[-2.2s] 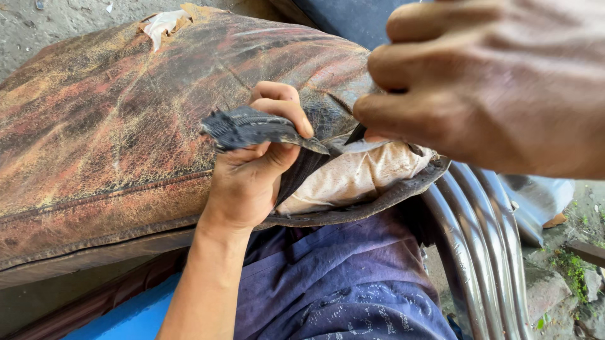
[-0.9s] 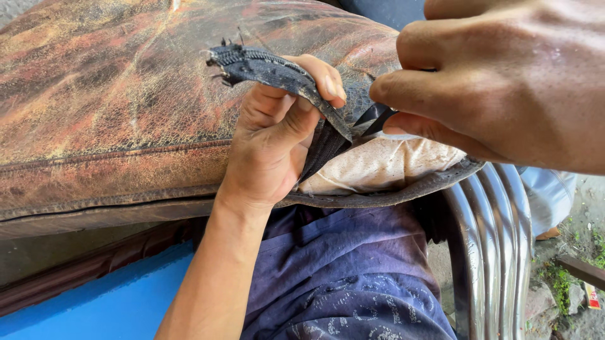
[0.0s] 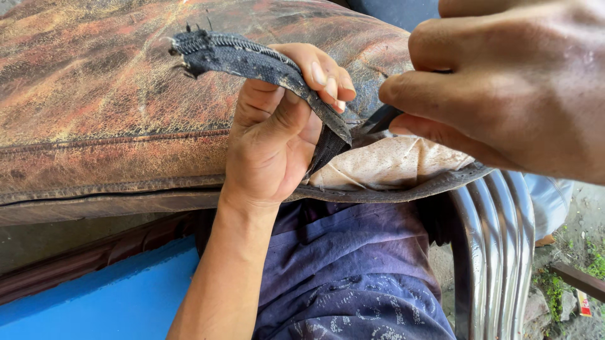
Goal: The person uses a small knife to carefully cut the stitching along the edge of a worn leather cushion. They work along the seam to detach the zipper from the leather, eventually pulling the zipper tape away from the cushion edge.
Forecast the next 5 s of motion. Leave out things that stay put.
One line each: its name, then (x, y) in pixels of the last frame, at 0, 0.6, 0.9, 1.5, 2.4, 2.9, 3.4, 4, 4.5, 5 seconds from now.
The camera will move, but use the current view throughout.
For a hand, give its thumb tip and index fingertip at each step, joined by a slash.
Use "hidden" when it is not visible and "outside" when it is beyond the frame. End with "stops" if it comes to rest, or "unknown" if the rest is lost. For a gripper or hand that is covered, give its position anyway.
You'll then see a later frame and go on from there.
black zipper tape: (274, 71) (253, 69) (236, 75) (218, 69) (190, 65) (182, 76) (176, 69) (175, 73) (160, 78) (123, 108)
small blue-handled thread snips: (380, 119) (366, 124) (369, 125) (360, 124) (362, 124) (365, 125) (364, 124) (358, 129) (348, 127) (332, 132)
worn brown leather cushion: (189, 104) (182, 109) (182, 112) (171, 106) (168, 102) (164, 108) (293, 63) (308, 64) (295, 66) (251, 73)
left hand: (296, 103)/(315, 100) (277, 98)/(300, 100) (261, 105)/(281, 98) (246, 102)/(265, 92) (223, 105)/(242, 95) (218, 103)/(235, 101) (192, 98)/(214, 97) (175, 98)/(198, 95) (153, 106)/(179, 103) (93, 147)/(125, 138)
right hand: (404, 139)/(406, 107) (408, 140)/(409, 109) (404, 139)/(420, 111) (428, 117)/(424, 98) (439, 124)/(445, 101) (456, 126)/(450, 104) (449, 118)/(453, 91) (429, 110)/(438, 91) (419, 106)/(448, 101) (399, 110)/(412, 95)

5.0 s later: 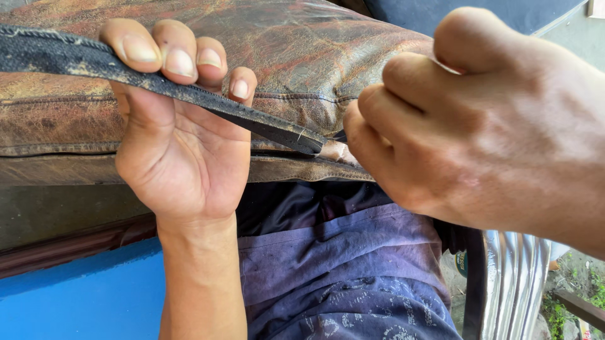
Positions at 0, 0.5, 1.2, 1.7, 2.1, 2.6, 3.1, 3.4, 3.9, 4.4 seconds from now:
black zipper tape: (156, 81) (146, 73) (123, 170) (283, 280) (378, 241) (364, 199) (371, 217) (375, 229) (342, 199) (344, 203)
small blue-handled thread snips: (340, 136) (352, 143) (366, 153) (365, 177) (364, 193) (392, 193) (397, 237) (389, 220) (348, 168) (370, 176)
worn brown leather cushion: (274, 66) (262, 70) (209, 74) (241, 97) (227, 99) (213, 104) (205, 121) (198, 116) (191, 114) (192, 101)
left hand: (125, 111)/(152, 110) (131, 119)/(158, 117) (125, 231)/(152, 217) (268, 303)/(289, 296) (438, 325)/(443, 316) (354, 225)/(368, 226) (355, 207)/(370, 214) (358, 204)/(365, 220) (357, 203)/(343, 228) (351, 208)/(360, 224)
right hand: (405, 121)/(419, 107) (384, 132)/(401, 118) (415, 149)/(408, 123) (372, 202)/(360, 200) (347, 205)/(354, 184) (376, 210)/(366, 198) (384, 248)/(379, 227) (402, 227)/(379, 183) (359, 187)/(352, 156) (368, 195)/(366, 168)

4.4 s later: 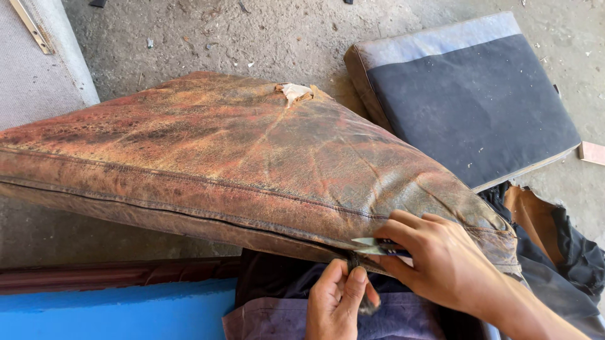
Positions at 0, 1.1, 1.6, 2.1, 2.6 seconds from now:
black zipper tape: (354, 264) (351, 270) (351, 263) (351, 254) (351, 253)
small blue-handled thread snips: (380, 246) (380, 272) (382, 259) (370, 249) (366, 250)
left hand: (360, 270)/(364, 284) (359, 275)/(355, 291) (361, 266)/(349, 290) (361, 261)/(357, 280) (360, 259)/(358, 277)
right hand: (378, 261)/(377, 239) (384, 276)/(372, 259) (399, 266)/(390, 259) (382, 260)/(384, 244) (376, 255)/(382, 251)

